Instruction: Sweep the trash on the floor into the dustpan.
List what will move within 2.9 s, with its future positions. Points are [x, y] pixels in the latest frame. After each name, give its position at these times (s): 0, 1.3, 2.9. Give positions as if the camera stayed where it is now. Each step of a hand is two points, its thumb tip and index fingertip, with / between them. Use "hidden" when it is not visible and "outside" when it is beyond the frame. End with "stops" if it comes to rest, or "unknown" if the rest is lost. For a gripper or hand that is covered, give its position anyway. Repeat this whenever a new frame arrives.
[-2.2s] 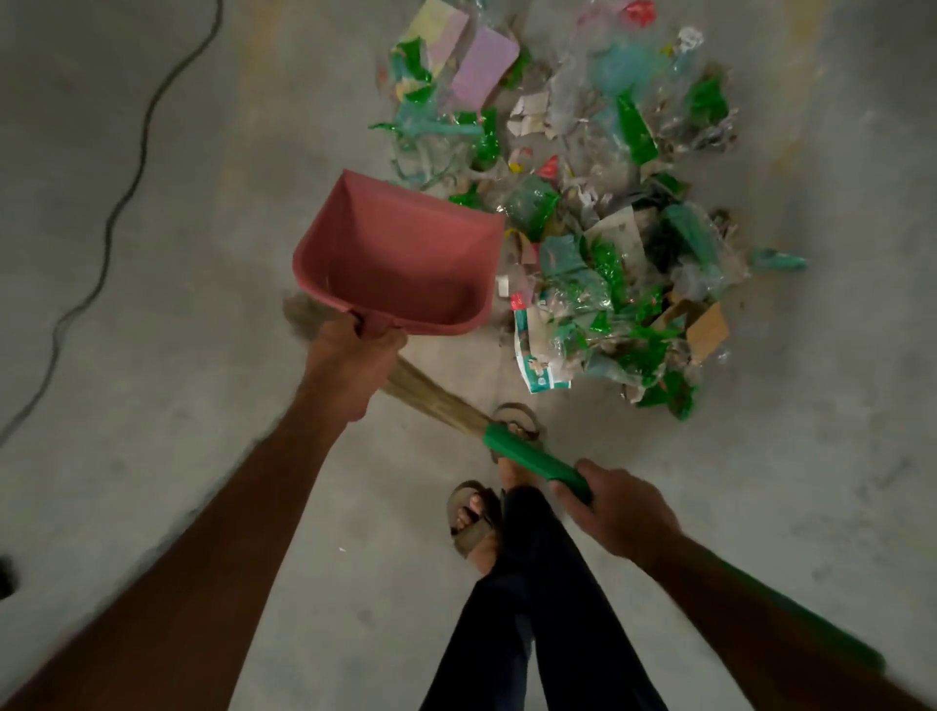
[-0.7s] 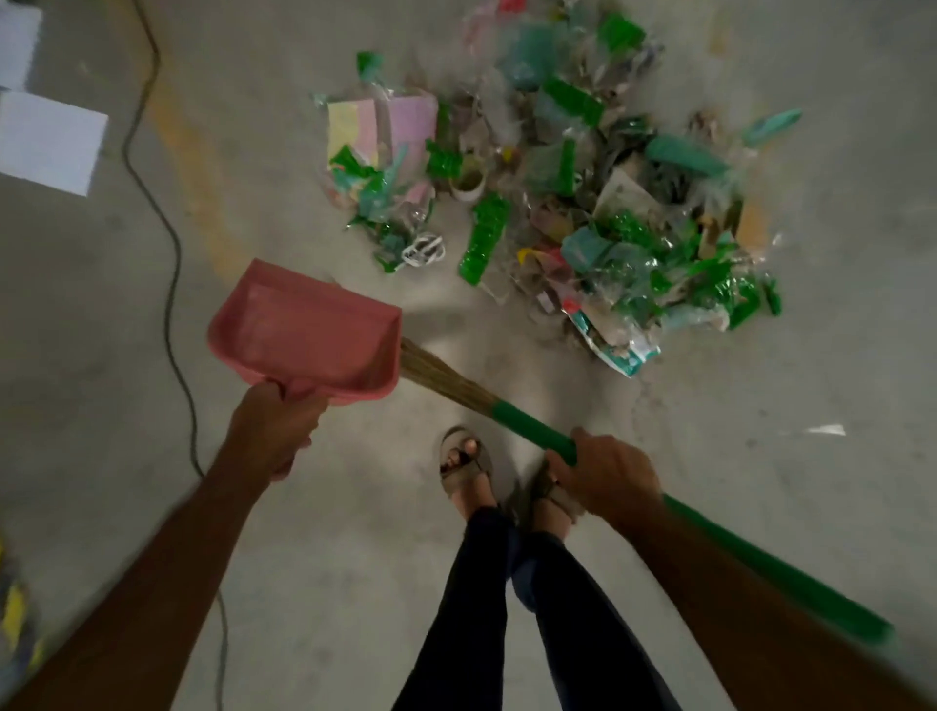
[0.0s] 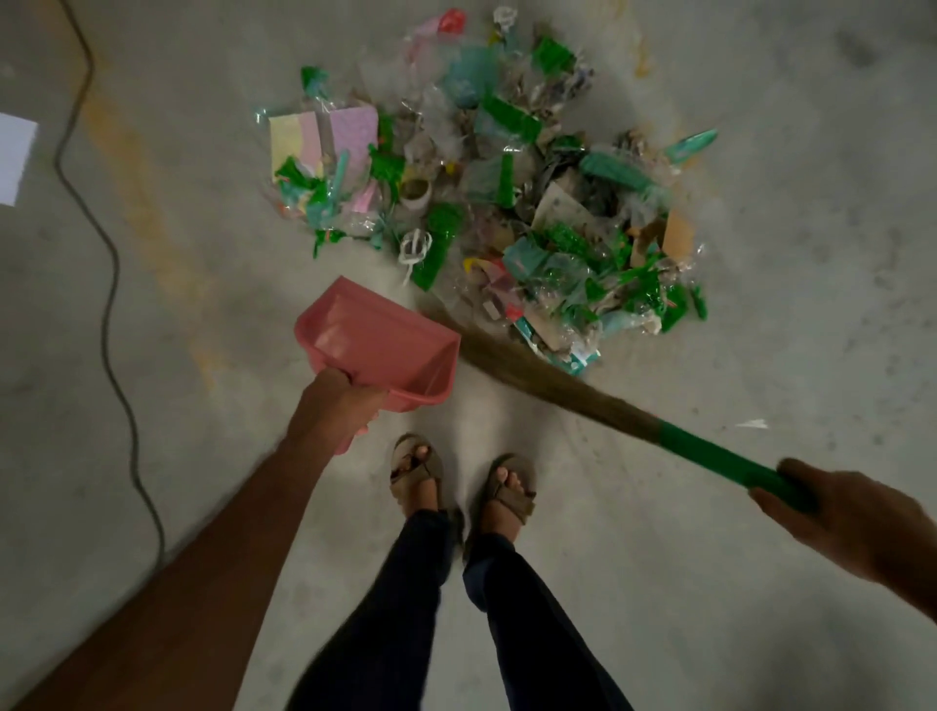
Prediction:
pink dustpan: [379, 346] [134, 254] outside
grass broom with green handle: [651, 430] [312, 251] [281, 233]
bunch of pink, yellow and green plastic wrappers: [325, 151] [322, 114] outside
pile of green and clear plastic litter: [542, 205] [438, 173] [483, 103]
left hand: [389, 389]/[377, 398] [128, 303]/[138, 317] [126, 45]/[114, 56]
right hand: [763, 482]/[789, 492] [338, 319]/[371, 337] [304, 287]/[321, 291]

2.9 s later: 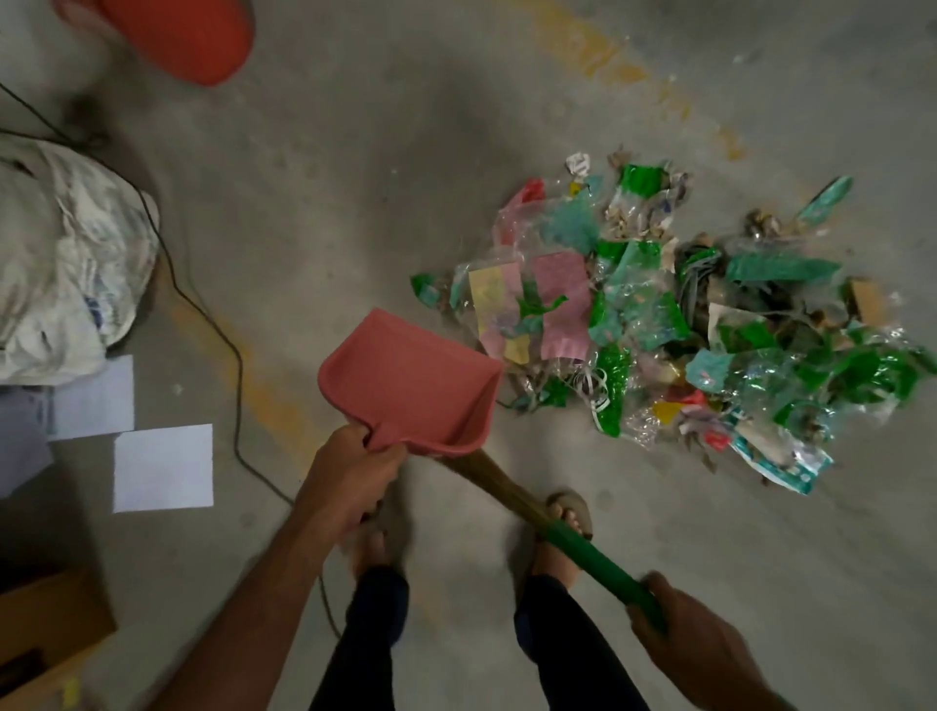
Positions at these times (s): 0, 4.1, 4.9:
pink dustpan: [410, 386] outside outside
grass broom with green handle: [549, 528] [396, 314] [489, 156]
bunch of pink, yellow and green plastic wrappers: [530, 308] [530, 308] [707, 32]
pile of green and clear plastic litter: [717, 330] [717, 330] [729, 207]
left hand: [402, 448]/[394, 462] [516, 12]/[504, 16] outside
right hand: [622, 600]/[629, 588] [325, 405]/[337, 433] [380, 178]/[380, 208]

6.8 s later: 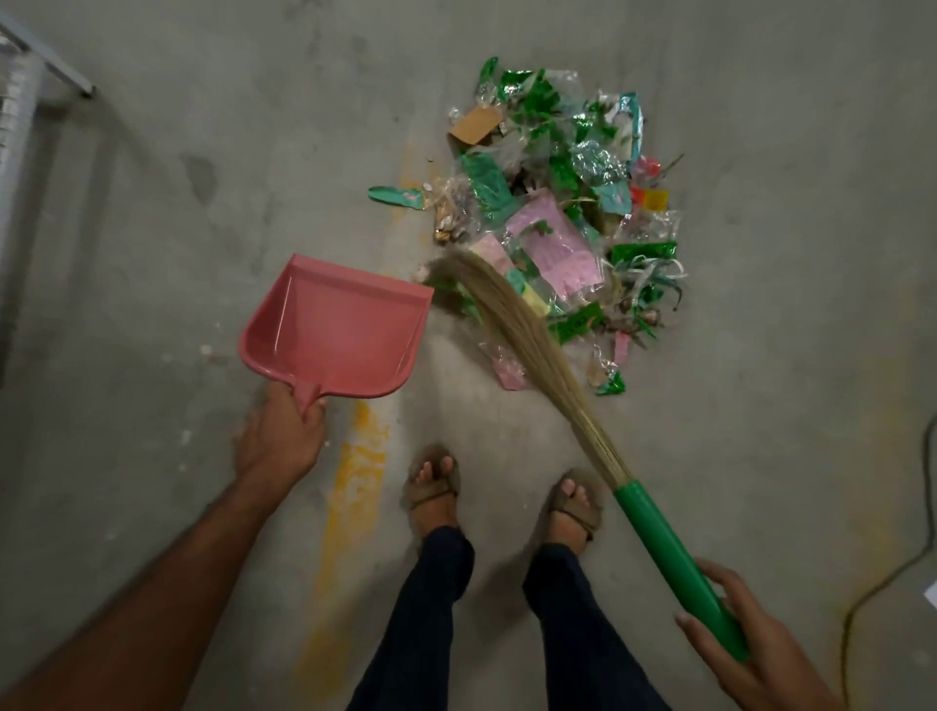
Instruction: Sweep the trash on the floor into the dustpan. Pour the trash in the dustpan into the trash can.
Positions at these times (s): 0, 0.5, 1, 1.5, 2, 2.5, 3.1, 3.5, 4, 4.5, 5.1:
pink dustpan: [337, 330] [372, 359] [418, 364] [449, 326] [486, 312] [496, 318] [505, 314] [601, 296] [853, 447] hidden outside
grass broom with green handle: [600, 452] [616, 449] [667, 301] [634, 349] [614, 400] [620, 438] [719, 507] outside hidden hidden hidden
bunch of pink, yellow and green plastic wrappers: [534, 267] [547, 282] [541, 278] [509, 293] [509, 309] [515, 313] [534, 301] [622, 267] [812, 339] outside outside
pile of green and clear plastic litter: [556, 205] [583, 208] [570, 203] [569, 225] [657, 428] stops
left hand: [320, 404]/[290, 402] [343, 435]/[323, 424] [396, 405]/[378, 404] [429, 344]/[421, 336] [462, 341]/[448, 330] [478, 365]/[465, 353] [489, 402]/[475, 390] [557, 462]/[517, 426] [610, 671]/[556, 557] unknown
right hand: [676, 633]/[686, 579] [685, 600]/[703, 570] [715, 402]/[733, 375] [692, 425]/[692, 389] [661, 464]/[658, 422] [665, 516]/[665, 466] [816, 656]/[813, 564] outside unknown

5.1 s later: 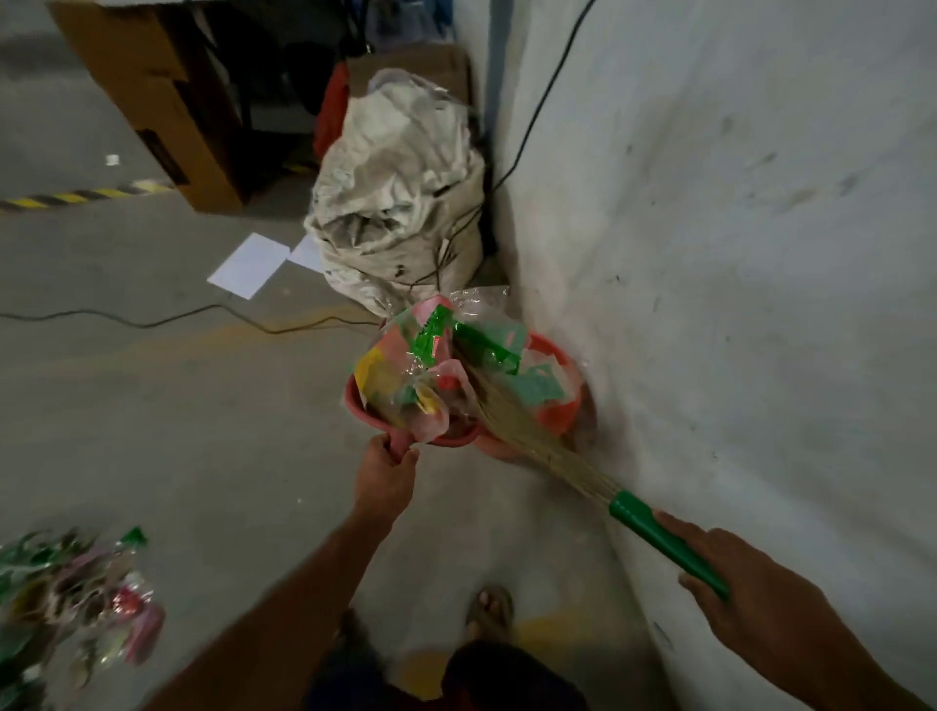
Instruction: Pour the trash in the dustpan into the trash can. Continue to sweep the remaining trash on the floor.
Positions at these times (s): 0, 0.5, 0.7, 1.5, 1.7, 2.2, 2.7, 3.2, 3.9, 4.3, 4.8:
pink dustpan: [410, 384] [485, 370] [493, 356] [494, 366] [494, 358] [510, 355] [509, 353] [522, 329] [460, 352] [297, 404] outside
grass broom with green handle: [583, 475] [586, 434] [572, 419] [551, 424] [564, 425] [591, 428] [579, 446] [586, 463] [603, 504] [487, 507] [147, 655]
bunch of pink, yellow and green plastic wrappers: [444, 364] [500, 377] [510, 375] [514, 390] [510, 387] [517, 404] [501, 405] stops
left hand: [412, 451]/[405, 452] [481, 406]/[478, 405] [517, 399]/[505, 389] [491, 388]/[488, 374] [493, 386]/[490, 364] [509, 373]/[502, 362] [497, 406]/[493, 359] [504, 388]/[505, 339] [431, 398]/[412, 395] [277, 494]/[253, 503] outside
right hand: [675, 561]/[668, 500] [633, 487]/[625, 449] [599, 450]/[594, 427] [565, 449]/[566, 428] [585, 448]/[581, 422] [611, 454]/[608, 425] [593, 492]/[598, 451] [587, 550]/[610, 486] [629, 619]/[649, 578] [542, 573]/[562, 567] [222, 688]/[258, 662]

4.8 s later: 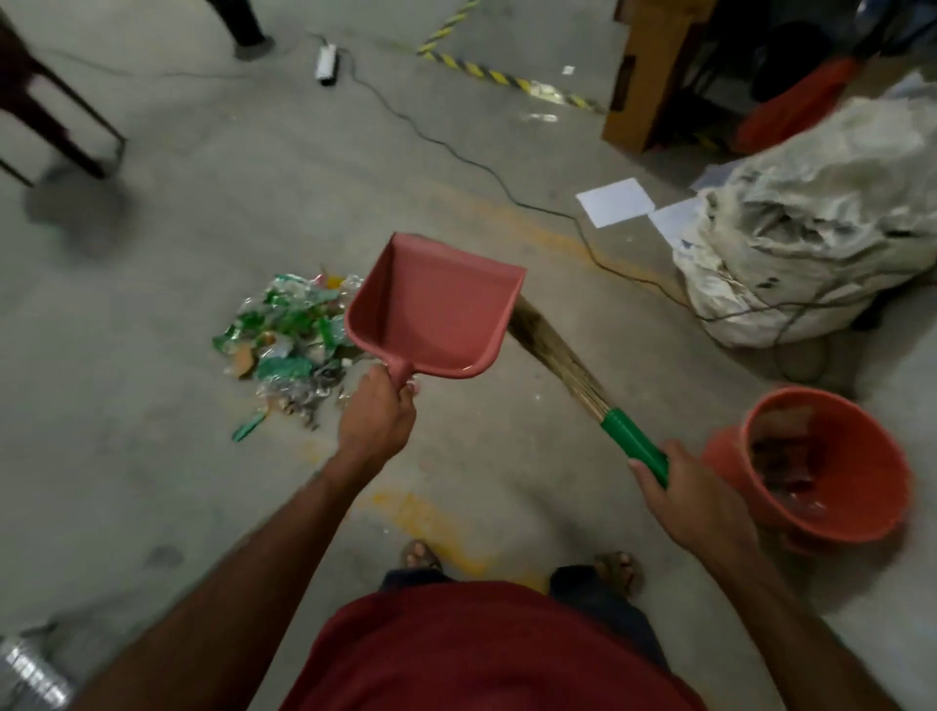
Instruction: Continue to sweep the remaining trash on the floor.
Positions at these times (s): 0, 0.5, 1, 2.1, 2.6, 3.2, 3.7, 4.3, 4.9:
pink dustpan: [435, 306] [183, 404] [194, 370] [307, 348] [309, 366] [358, 341] [343, 336] [324, 382] [346, 371]
grass broom with green handle: [594, 402] [394, 377] [399, 303] [431, 297] [455, 311] [439, 245] [455, 242] [415, 326] [435, 276]
bunch of paper scraps and red wrappers: [394, 364] [394, 364] [394, 364] [394, 364] [394, 364] [375, 337] [371, 335] [367, 361] [365, 336]
left hand: [408, 385]/[389, 384] [193, 470]/[180, 483] [211, 423]/[205, 433] [325, 377]/[320, 384] [334, 393]/[330, 399] [388, 356]/[384, 364] [371, 357]/[367, 359] [356, 403]/[353, 407] [367, 392]/[364, 398]
right hand: [633, 460]/[656, 467] [447, 417]/[467, 405] [421, 322]/[433, 314] [454, 296]/[457, 291] [470, 295]/[473, 294] [457, 228]/[462, 230] [493, 231]/[489, 227] [438, 315]/[436, 315] [473, 264]/[469, 262]

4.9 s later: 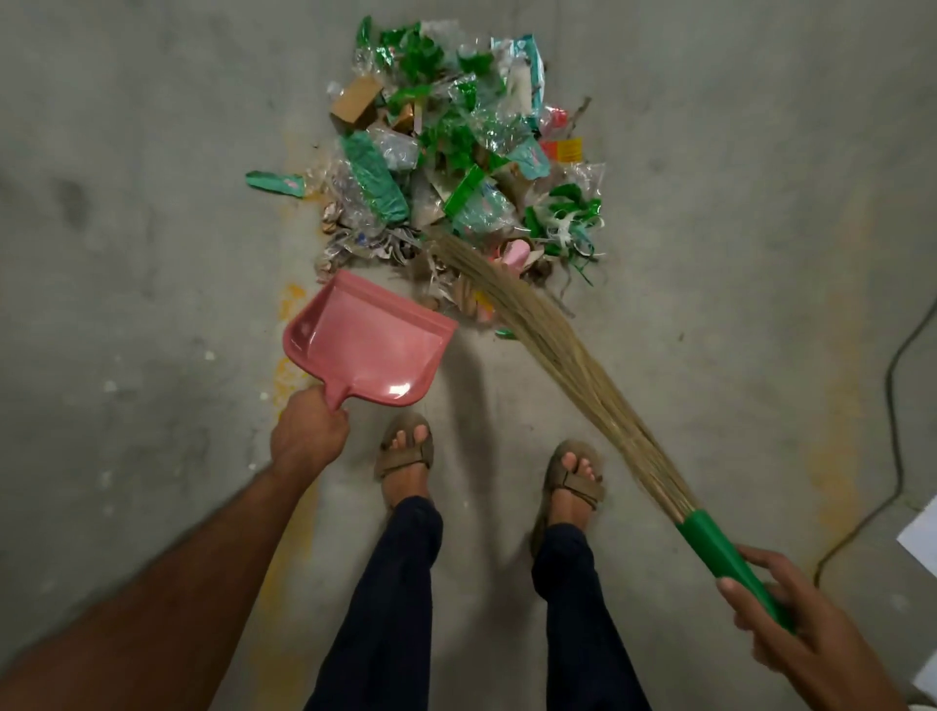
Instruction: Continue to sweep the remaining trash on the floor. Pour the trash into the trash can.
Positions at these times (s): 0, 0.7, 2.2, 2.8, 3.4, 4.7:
pink dustpan: [367, 340] [410, 314] [473, 297] [466, 288] [318, 328] outside
grass broom with green handle: [644, 457] [658, 313] [673, 421] outside hidden hidden
bunch of paper scraps and red wrappers: [490, 271] [484, 267] [482, 295] [490, 268] [509, 245] outside
pile of green and clear plastic litter: [447, 144] [460, 154] [430, 129] stops
left hand: [342, 414]/[335, 410] [386, 355]/[368, 348] [446, 348]/[436, 330] [428, 404]/[405, 372] [170, 548]/[185, 455] outside
right hand: [723, 595]/[724, 566] [711, 403]/[725, 360] [752, 517]/[725, 442] outside unknown

